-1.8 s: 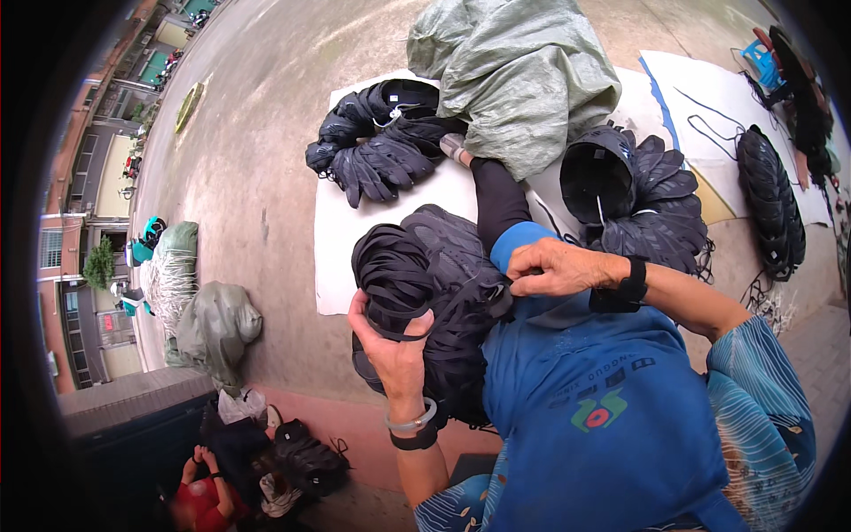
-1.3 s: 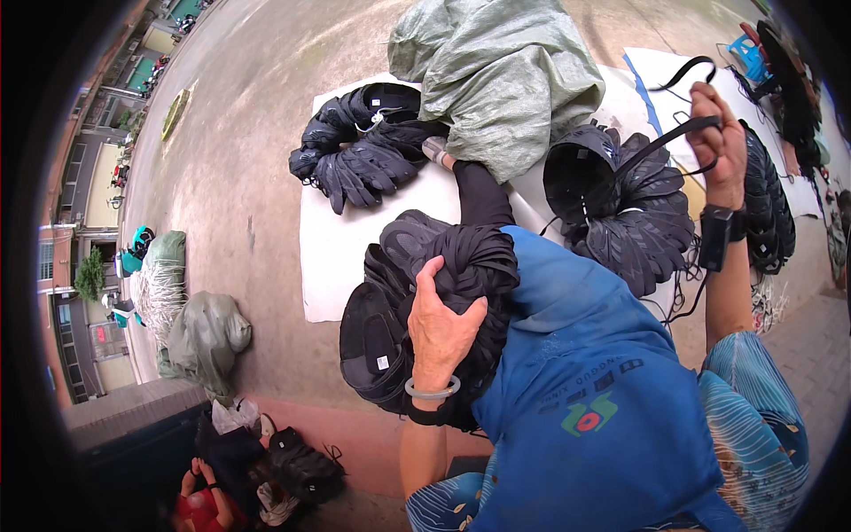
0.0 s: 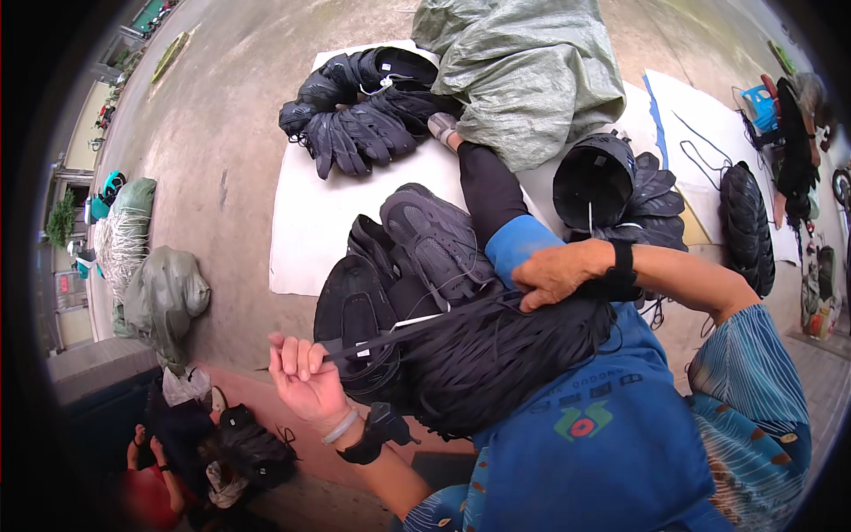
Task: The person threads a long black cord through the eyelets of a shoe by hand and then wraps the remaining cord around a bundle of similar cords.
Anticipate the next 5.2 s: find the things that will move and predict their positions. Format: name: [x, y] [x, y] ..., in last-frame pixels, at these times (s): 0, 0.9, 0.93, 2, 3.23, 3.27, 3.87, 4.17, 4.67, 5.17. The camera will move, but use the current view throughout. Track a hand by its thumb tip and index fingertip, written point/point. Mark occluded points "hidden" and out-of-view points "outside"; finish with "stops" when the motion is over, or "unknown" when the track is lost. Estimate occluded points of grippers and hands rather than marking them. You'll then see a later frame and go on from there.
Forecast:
long black shoelace: [425, 326] [438, 291] [440, 291] [391, 323] [506, 222] [509, 220] [509, 214] [501, 220] [495, 222] [494, 225]
left hand: [275, 350]/[276, 329] [296, 366]/[309, 358] [300, 363]/[314, 355] [321, 307]/[328, 302] [471, 303]/[426, 259] [469, 302]/[426, 258] [455, 308]/[424, 260] [456, 310]/[442, 294] [451, 310]/[444, 305] [441, 305]/[439, 307]
right hand: [522, 310]/[527, 292] [530, 206]/[532, 207] [534, 204]/[536, 205] [414, 326]/[417, 327] [473, 278]/[475, 252] [473, 275]/[475, 250] [478, 270]/[474, 243] [480, 291]/[472, 279] [488, 297]/[485, 284] [504, 308]/[501, 297]

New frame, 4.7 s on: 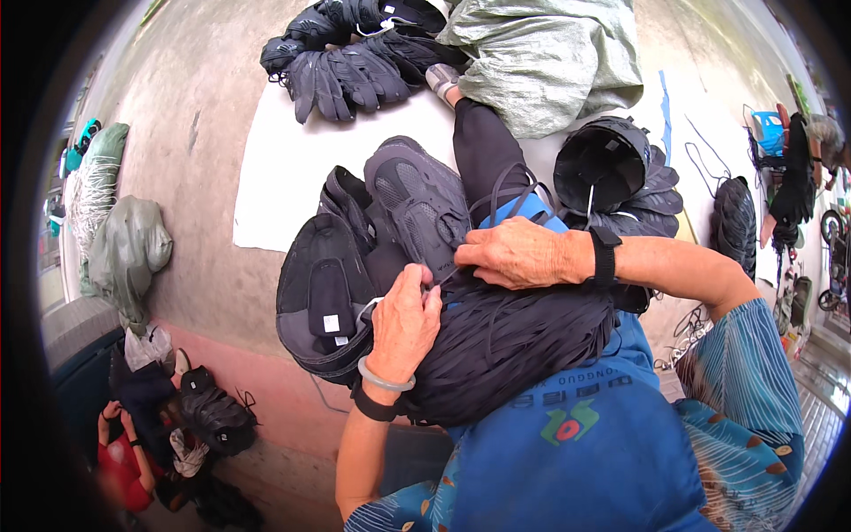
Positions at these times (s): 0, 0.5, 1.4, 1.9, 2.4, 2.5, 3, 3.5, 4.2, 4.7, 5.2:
long black shoelace: [499, 194] [495, 197] [492, 206] [491, 196] [487, 194] [485, 194] [488, 208] [483, 193] [477, 216] [501, 250] [506, 250]
left hand: [437, 289]/[429, 283] [427, 282]/[423, 284] [404, 247]/[392, 250] [414, 245]/[400, 254] [409, 257]/[395, 260] [388, 262]/[384, 263] [453, 262]/[469, 256] [454, 257]/[448, 262] [384, 264]/[378, 255] [367, 227]/[373, 220] [405, 212]/[397, 220]
right hand: [481, 278]/[479, 264] [495, 291]/[492, 277] [479, 293]/[492, 279] [473, 250]/[489, 246] [477, 255]/[486, 235] [477, 256]/[481, 235] [490, 301]/[499, 282] [487, 285]/[490, 263] [461, 186]/[464, 192] [430, 199]/[435, 188] [430, 193]/[434, 190]

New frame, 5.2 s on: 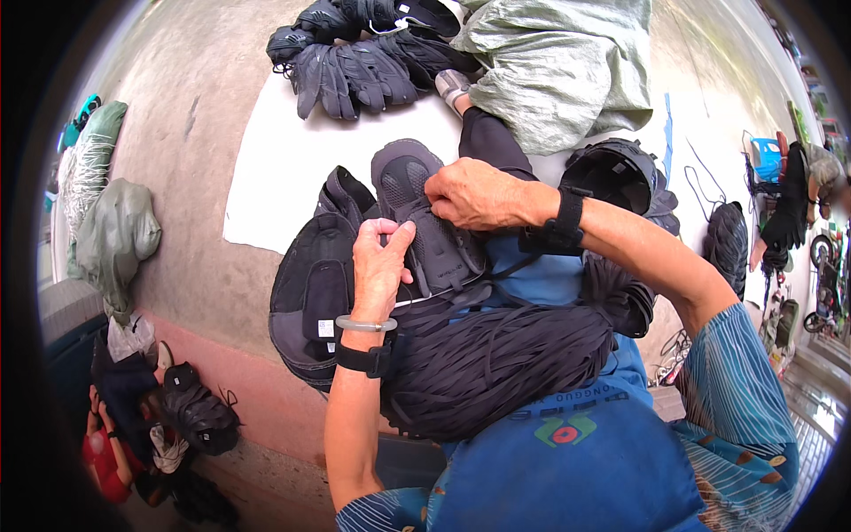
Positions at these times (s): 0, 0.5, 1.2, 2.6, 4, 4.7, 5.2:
long black shoelace: [512, 269] [522, 262] [510, 269] [518, 176] [508, 270] stops

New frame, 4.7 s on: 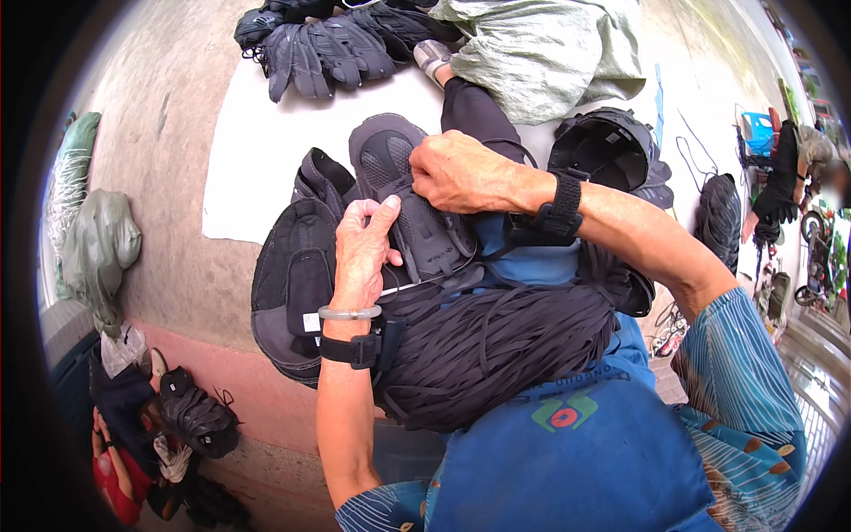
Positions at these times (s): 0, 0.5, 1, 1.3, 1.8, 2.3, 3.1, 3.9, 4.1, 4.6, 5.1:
long black shoelace: [501, 251] [505, 249] [506, 246] [508, 247] [503, 248] [495, 147] [505, 185] [483, 165] [475, 162] [472, 149] [460, 153]
dark gray mesh shoe upper: [414, 201] [413, 200] [413, 200] [413, 200] [415, 200] [411, 199] [424, 191] [408, 176] stops
left hand: [394, 194]/[387, 213] [395, 196]/[384, 215] [396, 199]/[384, 216] [396, 201]/[385, 215] [396, 201]/[384, 217] [396, 201]/[385, 216] [387, 203]/[381, 199] [364, 258]/[362, 263] [371, 244]/[373, 245] [340, 254]/[352, 241] [386, 255]/[401, 265]
right hand: [422, 181]/[432, 179] [420, 186]/[426, 184] [419, 186]/[425, 186] [425, 184]/[427, 182] [416, 182]/[415, 178] [407, 195]/[400, 183] [619, 193]/[614, 198] [406, 263]/[389, 235] [401, 248]/[406, 240] [392, 254]/[374, 241] [393, 263]/[378, 257]

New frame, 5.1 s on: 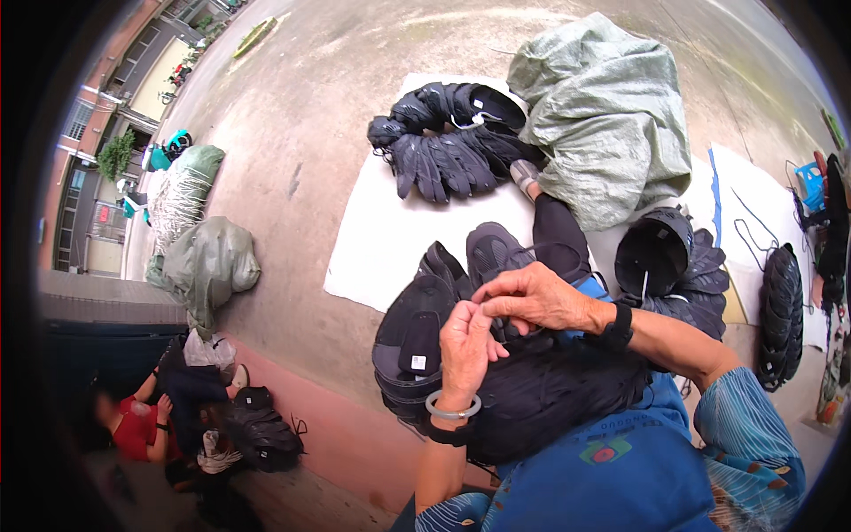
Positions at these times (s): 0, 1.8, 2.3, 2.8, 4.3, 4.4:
long black shoelace: [532, 249] hidden hidden hidden [531, 306] [531, 297]
dark gray mesh shoe upper: [500, 263] [509, 284] [522, 264] [524, 281] [514, 287] [514, 287]
left hand: [486, 305]/[494, 316] [489, 296]/[493, 296] [564, 298]/[567, 261] [528, 295]/[527, 274] [260, 428]/[250, 413] [279, 403]/[271, 388]

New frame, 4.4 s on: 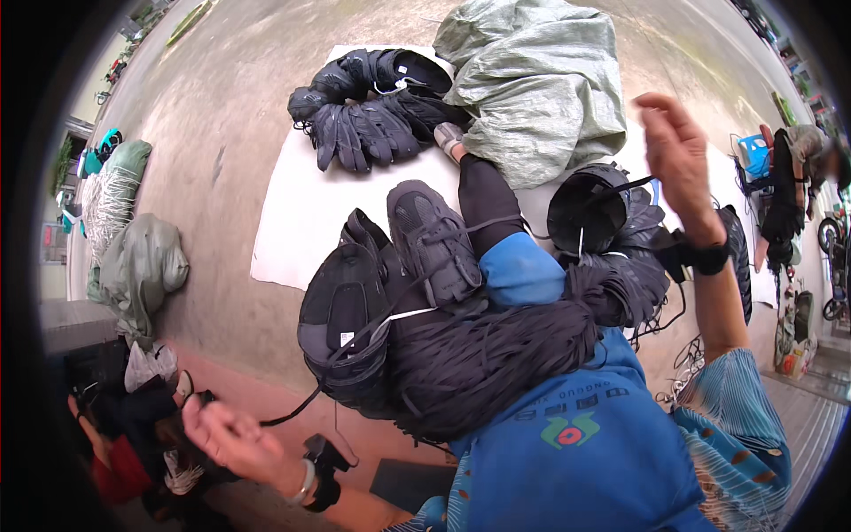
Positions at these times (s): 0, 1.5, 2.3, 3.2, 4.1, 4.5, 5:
long black shoelace: [445, 246] [456, 272] [436, 307] [408, 284] [472, 200] [435, 228] [423, 239]
left hand: [203, 411]/[192, 395] [416, 352]/[420, 316] [370, 364]/[398, 362] [256, 397]/[267, 376] [159, 470]/[147, 458] [383, 262]/[384, 263] [392, 257]/[398, 274]
right hand: [649, 116]/[634, 104] [430, 349]/[419, 333] [430, 370]/[405, 357] [506, 266]/[498, 272] [803, 104]/[794, 94] [483, 234]/[482, 230] [450, 234]/[446, 230]

